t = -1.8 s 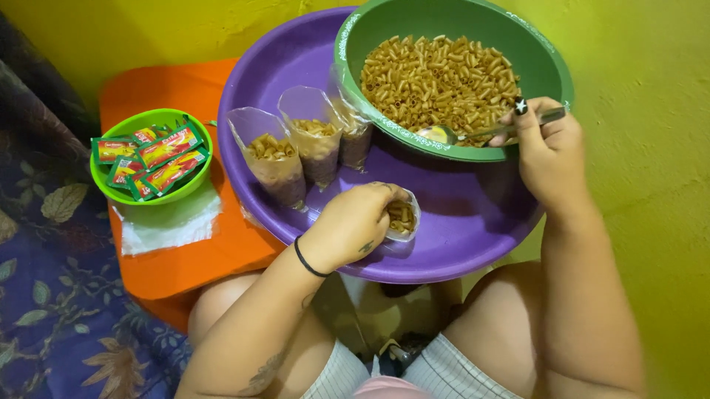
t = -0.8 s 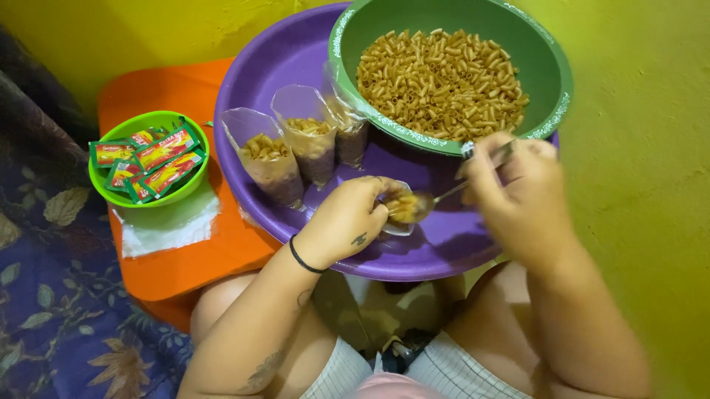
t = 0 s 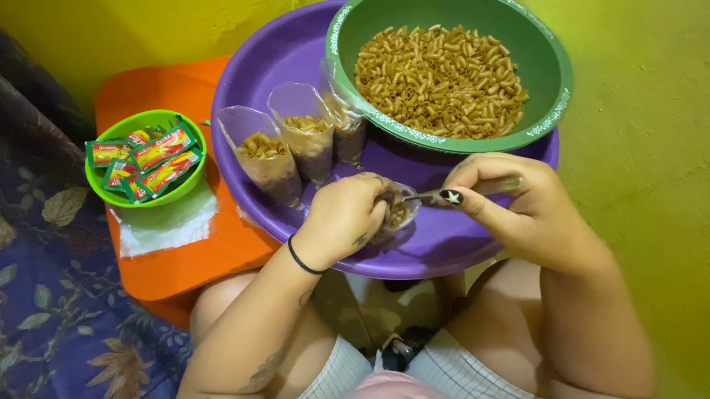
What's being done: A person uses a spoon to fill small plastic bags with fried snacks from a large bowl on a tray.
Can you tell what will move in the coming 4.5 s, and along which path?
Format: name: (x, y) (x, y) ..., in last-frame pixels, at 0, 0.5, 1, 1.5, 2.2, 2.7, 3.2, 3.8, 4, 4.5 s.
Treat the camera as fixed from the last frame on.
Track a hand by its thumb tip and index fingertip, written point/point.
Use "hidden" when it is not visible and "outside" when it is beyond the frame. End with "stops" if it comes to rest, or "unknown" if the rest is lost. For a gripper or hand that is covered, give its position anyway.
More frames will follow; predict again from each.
metal spoon: (449, 194) (430, 198) (438, 193) (451, 182) (445, 188) (459, 179) (448, 189) (445, 192) (458, 181) (443, 187)
left hand: (376, 204)/(392, 195) (377, 210)/(393, 201) (378, 205)/(379, 185) (378, 202)/(381, 179) (375, 205)/(396, 190) (381, 205)/(398, 186) (379, 207)/(398, 192) stops
right hand: (455, 202)/(451, 198) (429, 207)/(421, 205) (437, 199)/(437, 203) (449, 191)/(446, 191) (448, 193)/(444, 192) (461, 185)/(452, 184) (449, 196)/(442, 196) (449, 196)/(444, 200) (455, 190)/(448, 189) (445, 193)/(437, 195)

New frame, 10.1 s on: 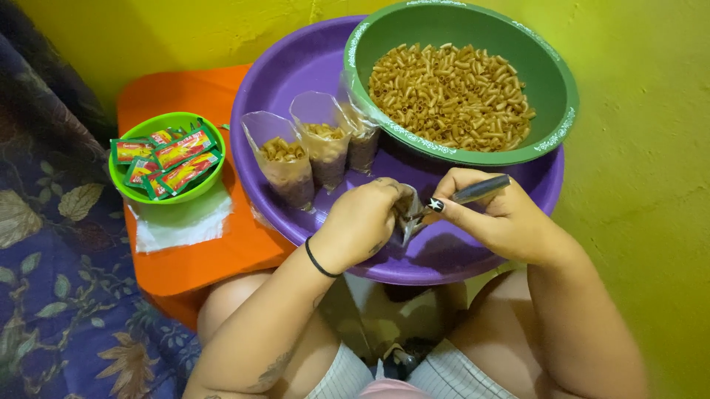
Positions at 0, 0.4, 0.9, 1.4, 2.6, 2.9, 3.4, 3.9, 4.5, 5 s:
metal spoon: (445, 203) (441, 197) (444, 193) (451, 190) (449, 194) (454, 191) (451, 196) (453, 195) (454, 194) (458, 190)
right hand: (437, 205)/(438, 215) (436, 203)/(434, 209) (441, 199)/(438, 206) (446, 197)/(443, 203) (437, 198)/(439, 206) (442, 195)/(442, 204) (443, 202)/(441, 210) (441, 198)/(440, 208) (448, 198)/(445, 208) (449, 194)/(447, 203)

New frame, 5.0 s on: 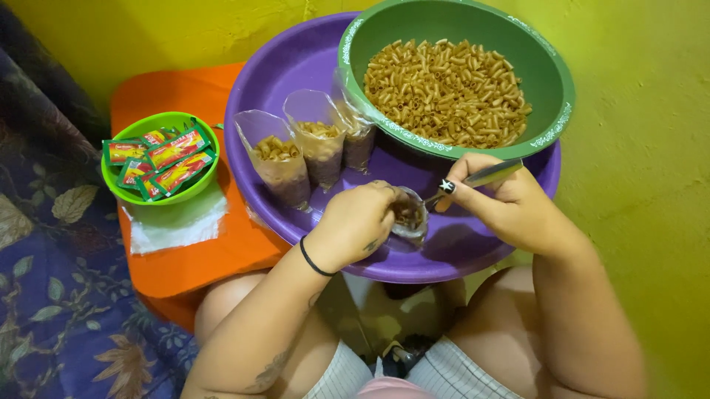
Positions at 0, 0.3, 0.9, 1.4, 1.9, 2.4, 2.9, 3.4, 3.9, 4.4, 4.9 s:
metal spoon: (454, 186) (445, 190) (468, 177) (491, 115) (481, 123) (502, 120) (518, 132) (481, 172) (462, 190) (421, 202) (422, 206)
small clear plastic bag of snacks: (408, 217) (405, 214) (406, 210) (408, 209) (410, 210) (410, 209) (408, 210) (408, 213) (393, 211) stops
left hand: (386, 212)/(402, 205) (381, 208)/(405, 200) (380, 208)/(402, 194) (384, 211)/(405, 195) (389, 214)/(404, 197) (388, 213)/(406, 196) (387, 213)/(403, 195) (384, 213)/(402, 198) (368, 216)/(391, 192) stops
right hand: (445, 190)/(443, 199) (440, 194)/(439, 204) (460, 172)/(456, 181) (507, 100)/(501, 104) (497, 112)/(492, 110) (516, 99)/(516, 105) (542, 104)/(540, 109) (493, 154)/(494, 155) (480, 202)/(446, 173) (424, 204)/(427, 179) (430, 209)/(435, 187)

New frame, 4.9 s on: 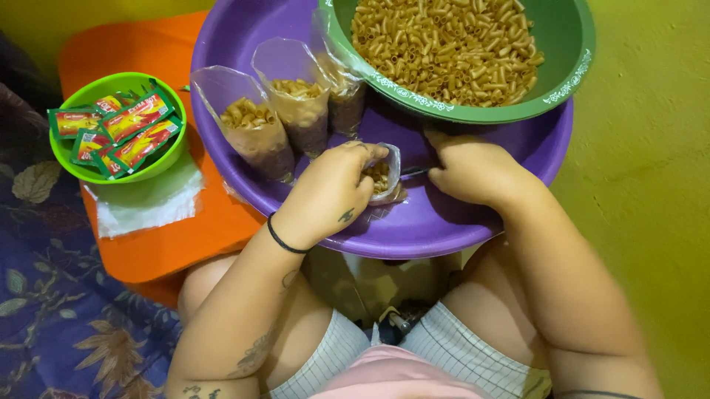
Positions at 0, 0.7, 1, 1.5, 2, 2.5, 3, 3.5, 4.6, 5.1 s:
metal spoon: (422, 171) (412, 173) (406, 183) (413, 185) (479, 136) (449, 159) (475, 150) (462, 158) (453, 160) (454, 162)
small clear plastic bag of snacks: (384, 177) (384, 179) (383, 178) (382, 175) (393, 178) (392, 181) stops
right hand: (430, 173)/(435, 149) (416, 181)/(420, 163) (418, 188)/(420, 179) (429, 201)/(430, 188) (479, 123)/(449, 117) (448, 169)/(436, 159) (474, 157)/(467, 156) (461, 169)/(456, 166) (457, 168)/(449, 173) (456, 167)/(447, 170)

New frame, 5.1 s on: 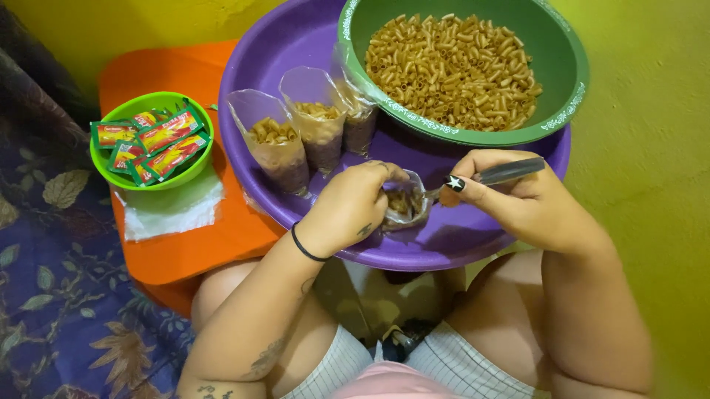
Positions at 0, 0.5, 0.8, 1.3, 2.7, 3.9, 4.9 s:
right hand: (463, 189)/(455, 191) (455, 189)/(448, 192) (461, 184)/(455, 189) (459, 186)/(453, 189) (447, 186)/(442, 191) (456, 186)/(450, 192) (453, 184)/(446, 188)

